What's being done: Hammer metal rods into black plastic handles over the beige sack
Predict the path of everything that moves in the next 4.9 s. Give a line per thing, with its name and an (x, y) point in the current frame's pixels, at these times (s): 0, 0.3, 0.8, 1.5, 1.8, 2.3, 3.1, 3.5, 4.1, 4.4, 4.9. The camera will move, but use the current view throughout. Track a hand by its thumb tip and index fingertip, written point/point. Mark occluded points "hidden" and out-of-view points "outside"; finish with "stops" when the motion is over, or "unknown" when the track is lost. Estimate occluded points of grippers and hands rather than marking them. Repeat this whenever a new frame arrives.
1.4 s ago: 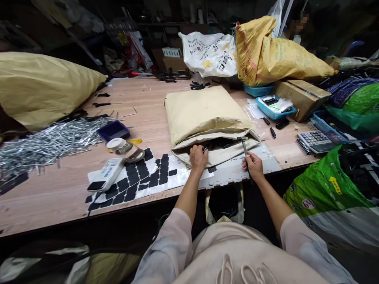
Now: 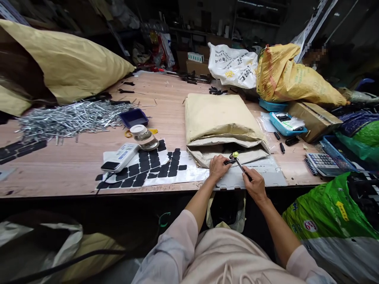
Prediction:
small hammer with yellow-tipped head: (241, 166) (244, 163) (258, 162) (257, 160) (257, 161) (246, 162) (245, 160) (254, 157) stops
black plastic handle with metal rod: (229, 162) (230, 162) (239, 193) hidden hidden hidden hidden hidden hidden hidden hidden
left hand: (230, 164)/(230, 161) (230, 164)/(229, 162) (236, 198)/(238, 192) (239, 155)/(238, 155) (231, 162)/(231, 159) (231, 162)/(231, 159) (230, 162)/(230, 159) (232, 167)/(232, 163) (232, 159)/(231, 157) (224, 151)/(227, 148) (230, 164)/(231, 161)
right hand: (244, 174)/(241, 166) (246, 170)/(245, 164) (258, 163)/(256, 160) (258, 163)/(256, 159) (257, 163)/(255, 159) (249, 170)/(246, 163) (247, 166)/(246, 161) (256, 160)/(253, 158) stops

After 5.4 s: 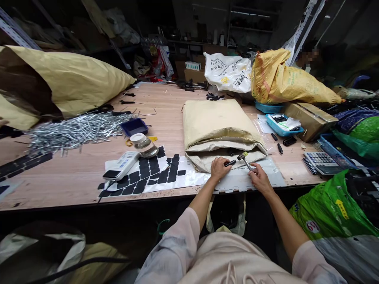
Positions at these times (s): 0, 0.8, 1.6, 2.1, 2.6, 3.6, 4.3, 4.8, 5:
small hammer with yellow-tipped head: (248, 165) (242, 166) (250, 165) (251, 164) (250, 164) (238, 168) (258, 163) stops
black plastic handle with metal rod: (230, 163) (231, 164) (233, 204) hidden hidden hidden hidden hidden hidden
left hand: (230, 166)/(231, 163) (231, 166)/(230, 164) (232, 208)/(234, 202) (234, 157)/(234, 153) (229, 166)/(229, 162) (230, 165)/(231, 163) (233, 172)/(232, 170) (238, 185)/(238, 179) (233, 157)/(232, 154)
right hand: (250, 171)/(249, 165) (245, 172)/(244, 164) (253, 167)/(252, 164) (253, 167)/(252, 163) (254, 167)/(252, 164) (242, 172)/(238, 167) (257, 162)/(255, 164) stops

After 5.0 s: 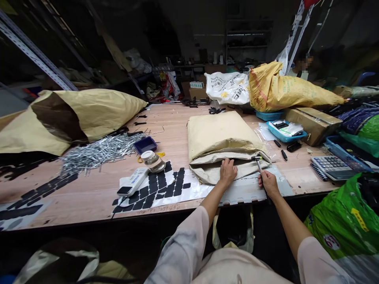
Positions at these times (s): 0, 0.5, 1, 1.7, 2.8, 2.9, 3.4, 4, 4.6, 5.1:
small hammer with yellow-tipped head: (260, 170) (260, 170) (259, 170) (246, 176) (257, 169) (257, 169) (258, 169) (252, 172) (243, 175) (258, 173)
black plastic handle with metal rod: hidden hidden (233, 175) (233, 173) (239, 212) (238, 212) hidden hidden hidden hidden
left hand: (236, 167)/(235, 164) (230, 164)/(230, 163) (235, 177)/(234, 173) (235, 176)/(235, 173) (242, 214)/(243, 206) (243, 216)/(243, 207) (240, 162)/(237, 163) (234, 175)/(233, 173) stops
right hand: (260, 170)/(258, 174) (259, 170)/(257, 173) (259, 171)/(258, 174) (249, 182)/(245, 172) (256, 173)/(254, 168) (256, 173)/(254, 168) (256, 172)/(255, 169) (253, 176)/(251, 171) (245, 181)/(241, 174) (255, 171)/(254, 171)

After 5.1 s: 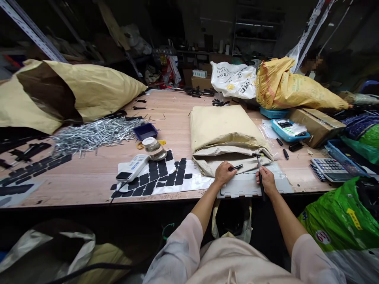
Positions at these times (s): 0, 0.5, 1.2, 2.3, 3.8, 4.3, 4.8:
small hammer with yellow-tipped head: (260, 170) (257, 168) (256, 167) (245, 172) (259, 167) (258, 166) (243, 166)
black plastic handle with metal rod: (235, 168) (241, 202) hidden hidden hidden hidden hidden
left hand: (235, 170)/(234, 169) (244, 204)/(243, 196) (224, 156)/(224, 156) (232, 171)/(233, 167) (230, 164)/(231, 161) (229, 167)/(229, 164) (230, 168)/(231, 165)
right hand: (258, 167)/(256, 167) (256, 168)/(254, 170) (257, 168)/(253, 169) (248, 177)/(244, 171) (258, 168)/(256, 170) (258, 168)/(255, 172) (245, 171)/(242, 167)

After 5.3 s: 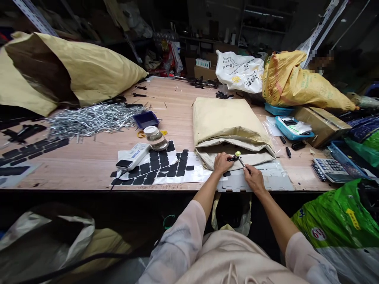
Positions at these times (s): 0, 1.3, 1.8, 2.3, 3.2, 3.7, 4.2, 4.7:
small hammer with yellow-tipped head: (243, 164) (255, 159) (257, 161) (249, 166) (264, 161) (261, 159) (262, 159) (256, 162)
black plastic handle with metal rod: hidden hidden (235, 161) (235, 161) (241, 170) hidden hidden hidden
right hand: (245, 168)/(243, 165) (257, 164)/(254, 163) (258, 164)/(255, 163) (251, 170)/(249, 163) (263, 160)/(260, 158) stops

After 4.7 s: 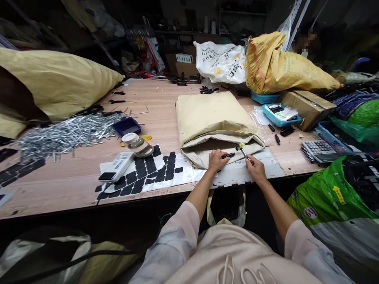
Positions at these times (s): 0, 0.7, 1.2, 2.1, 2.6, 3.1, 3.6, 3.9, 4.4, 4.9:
small hammer with yellow-tipped head: (245, 154) (237, 160) (249, 153) (248, 152) (248, 151) (249, 151) (244, 156) (238, 158) (233, 160) (230, 159)
left hand: (229, 158)/(229, 154) (229, 158)/(229, 155) (230, 162)/(229, 160) (214, 136)/(215, 138) unknown

